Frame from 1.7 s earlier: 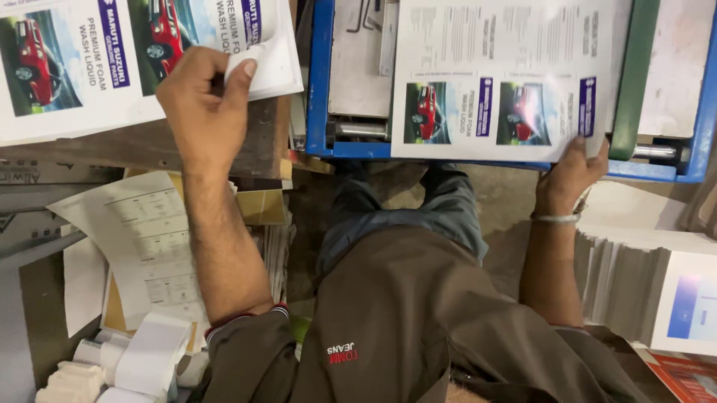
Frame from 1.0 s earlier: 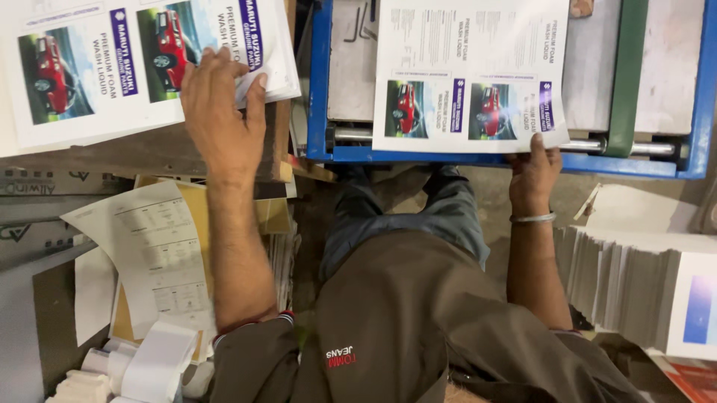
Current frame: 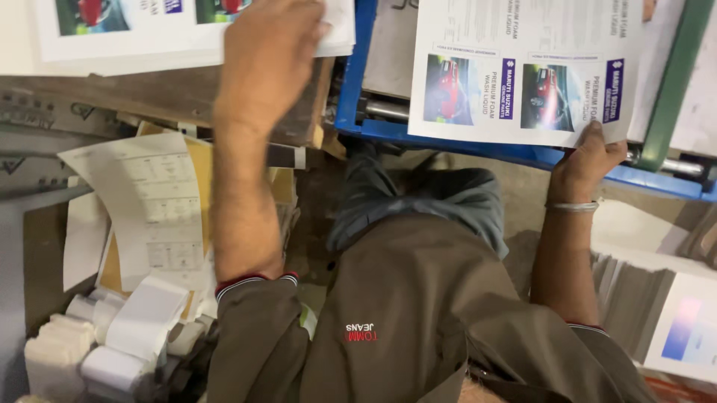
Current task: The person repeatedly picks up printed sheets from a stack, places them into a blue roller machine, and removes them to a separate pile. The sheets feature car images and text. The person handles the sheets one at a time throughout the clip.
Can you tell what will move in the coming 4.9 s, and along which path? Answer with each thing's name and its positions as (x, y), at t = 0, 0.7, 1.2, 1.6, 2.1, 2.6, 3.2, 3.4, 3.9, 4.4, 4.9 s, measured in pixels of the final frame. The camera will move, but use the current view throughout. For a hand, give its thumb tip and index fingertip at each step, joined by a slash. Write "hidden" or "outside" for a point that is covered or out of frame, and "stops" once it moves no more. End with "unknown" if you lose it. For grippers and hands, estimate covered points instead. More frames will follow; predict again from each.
printed car label sheet: (524, 54) (522, 77) (526, 22) (526, 22) hidden hidden hidden hidden hidden hidden hidden
printed car label sheet: (168, 25) outside outside outside (570, 47) (544, 55) (641, 4) (641, 4) hidden hidden hidden
printed car label sheet: hidden hidden outside outside outside outside outside (355, 18) (547, 66) (519, 80) (529, 48)
left hand: (325, 27)/(314, 13) outside outside (473, 133)/(471, 79) (307, 1)/(303, 2) (329, 20)/(311, 29) (325, 16)/outside (476, 116)/(486, 92) (356, 39)/(363, 5) (333, 37)/(329, 7) (326, 36)/(312, 29)
right hand: (597, 120)/(611, 109) (572, 168)/(578, 157) (559, 135)/(552, 126) (517, 75)/(526, 47) (599, 140)/(614, 122) (567, 165)/(574, 155) (545, 118)/(533, 105) (509, 106)/(505, 75) (611, 120)/(624, 101) (574, 184)/(582, 171) (598, 129)/(590, 123)

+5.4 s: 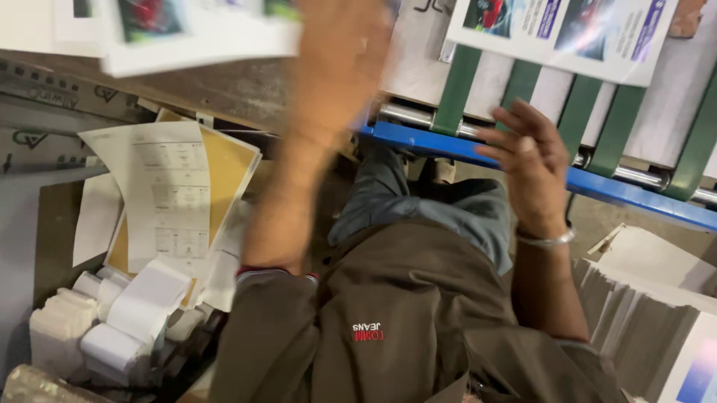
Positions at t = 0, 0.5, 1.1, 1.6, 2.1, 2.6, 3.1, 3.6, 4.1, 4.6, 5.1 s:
printed car label sheet: (213, 28) (532, 68) (558, 49) (492, 10) (492, 10) hidden hidden hidden hidden hidden hidden
printed car label sheet: (73, 22) (73, 22) outside (137, 19) (374, 52) (515, 71) (540, 77) (545, 48) hidden hidden hidden
printed car label sheet: hidden hidden hidden hidden hidden outside outside outside (446, 33) (550, 79) (545, 71)
left hand: (383, 42)/(376, 28) (329, 48)/(328, 13) (292, 13)/(270, 22) (276, 36)/(252, 35) unknown
right hand: (526, 142)/(521, 113) (605, 127)/(618, 107) (592, 194)/(600, 179) (576, 153)/(579, 143) (507, 129)/(498, 99) (589, 126)/(605, 104) (598, 171)/(610, 156) (572, 128)/(569, 120) (545, 99)/(550, 84) (599, 195)/(607, 178) (600, 165)/(606, 155)

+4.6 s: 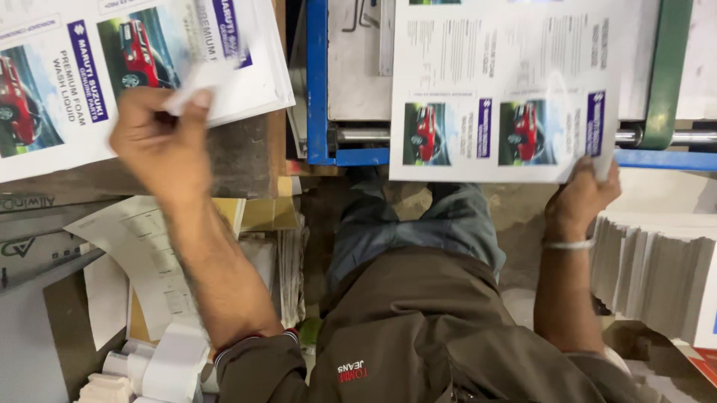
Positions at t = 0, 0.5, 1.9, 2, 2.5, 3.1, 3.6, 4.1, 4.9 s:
printed car label sheet: (112, 67) (126, 57) (501, 78) (493, 91) (485, 48) (535, 2) hidden hidden hidden
printed car label sheet: hidden hidden (99, 59) (107, 53) (104, 91) (348, 77) (502, 54) (484, 70) (495, 24)
printed car label sheet: hidden hidden (230, 48) (230, 48) (230, 48) (230, 48) (122, 106) (128, 75) (290, 101)
left hand: (202, 96)/(181, 103) (232, 111)/(217, 89) (154, 99)/(147, 85) (152, 109)/(148, 93) (199, 99)/(185, 82) (401, 180)/(384, 135) (274, 137)/(191, 78) (233, 125)/(217, 98) (389, 151)/(374, 102)
right hand: (583, 163)/(587, 145) (576, 134)/(580, 122) (569, 178)/(578, 159) (561, 189)/(566, 172) (543, 129)/(536, 120) (460, 94)/(468, 62) (574, 116)/(586, 94) (554, 163)/(564, 148) (416, 129)/(413, 87)

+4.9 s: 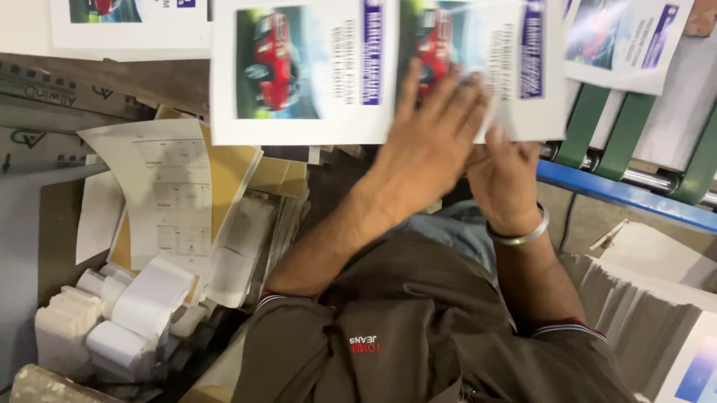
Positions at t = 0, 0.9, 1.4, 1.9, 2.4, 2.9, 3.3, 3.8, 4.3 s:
printed car label sheet: (381, 62) (564, 108) (564, 81) (584, 50) hidden hidden hidden hidden hidden
printed car label sheet: (134, 22) outside outside (318, 15) (542, 77) (563, 103) (562, 80) (612, 54) hidden
printed car label sheet: hidden outside outside outside outside outside outside (359, 53) (556, 76)
printed car label sheet: hidden hidden hidden hidden hidden (334, 2) (334, 2) (334, 2) (217, 9)
left hand: (465, 140)/(470, 86) (276, 7)/outside (330, 46)/(325, 23) (396, 85)/(404, 64) (344, 67)/(334, 30) (267, 16)/(258, 6) (308, 44)/(308, 32) (457, 126)/(470, 93) (329, 55)/(326, 35)
right hand: (498, 126)/(505, 84) (591, 221)/(611, 208) (605, 159)/(615, 146) (535, 146)/(525, 118) (617, 130)/(633, 118) (597, 217)/(612, 204) (606, 172)/(609, 161) (504, 135)/(499, 106) (635, 138)/(649, 126)

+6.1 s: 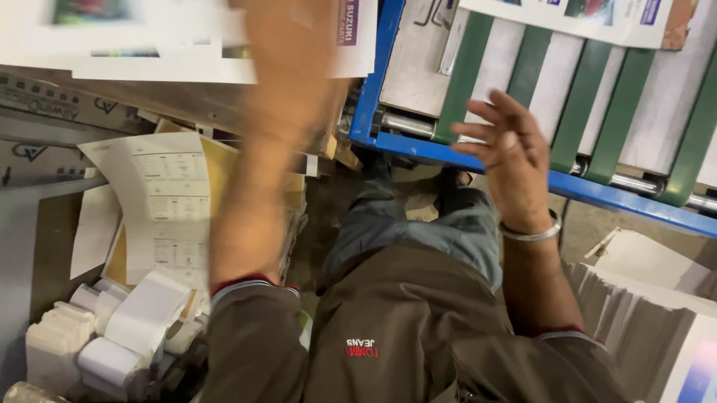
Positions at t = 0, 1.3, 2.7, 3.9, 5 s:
printed car label sheet: (140, 22) (542, 66) hidden hidden hidden
printed car label sheet: (202, 62) (226, 1) (547, 96) hidden hidden
printed car label sheet: hidden hidden outside (461, 70) (537, 81)
printed car label sheet: hidden hidden (331, 10) (331, 10) (207, 4)
left hand: (401, 48)/(401, 39) (291, 89)/(279, 59) (276, 44)/(257, 41) (417, 152)/(408, 108) (265, 45)/(264, 32)
right hand: (510, 132)/(498, 102) (620, 122)/(618, 115) (585, 199)/(597, 186) (565, 117)/(574, 98) (590, 157)/(586, 150)

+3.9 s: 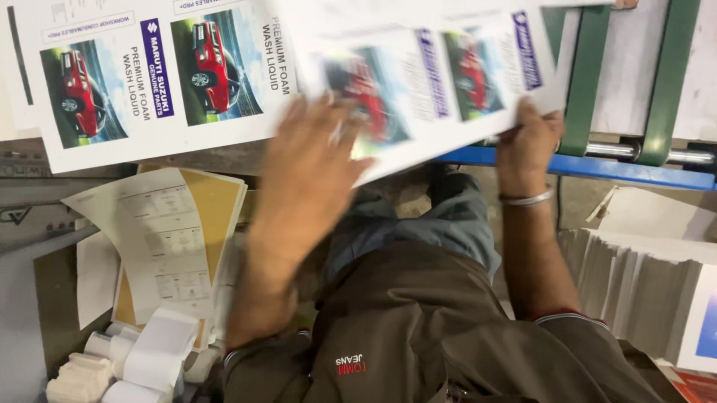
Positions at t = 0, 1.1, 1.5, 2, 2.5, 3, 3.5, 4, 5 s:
printed car label sheet: (414, 67) (494, 63) (490, 36) hidden hidden hidden hidden hidden hidden
printed car label sheet: (162, 65) (121, 68) (173, 85) (473, 71) (503, 80) (495, 63) (516, 33) hidden hidden
printed car label sheet: hidden (259, 79) (259, 79) (133, 78) (144, 69) (147, 79) (299, 105) (406, 61) (496, 68)
printed car label sheet: hidden hidden hidden hidden hidden hidden (54, 120) (54, 120) (141, 72)
left hand: (373, 166)/(355, 124) (194, 92)/(190, 80) (289, 92)/(288, 78) (273, 125)/(253, 84) (250, 103)/(231, 77) (243, 109)/(237, 92) (402, 153)/(394, 109) (294, 124)/(248, 68) (231, 113)/(225, 105)
right hand: (523, 97)/(530, 77) (559, 131)/(555, 123) (464, 138)/(456, 108) (550, 99)/(565, 78) (557, 179)/(571, 164) (553, 124)/(551, 125) (438, 135)/(432, 103) (494, 81)/(493, 67) (567, 127)/(566, 118)

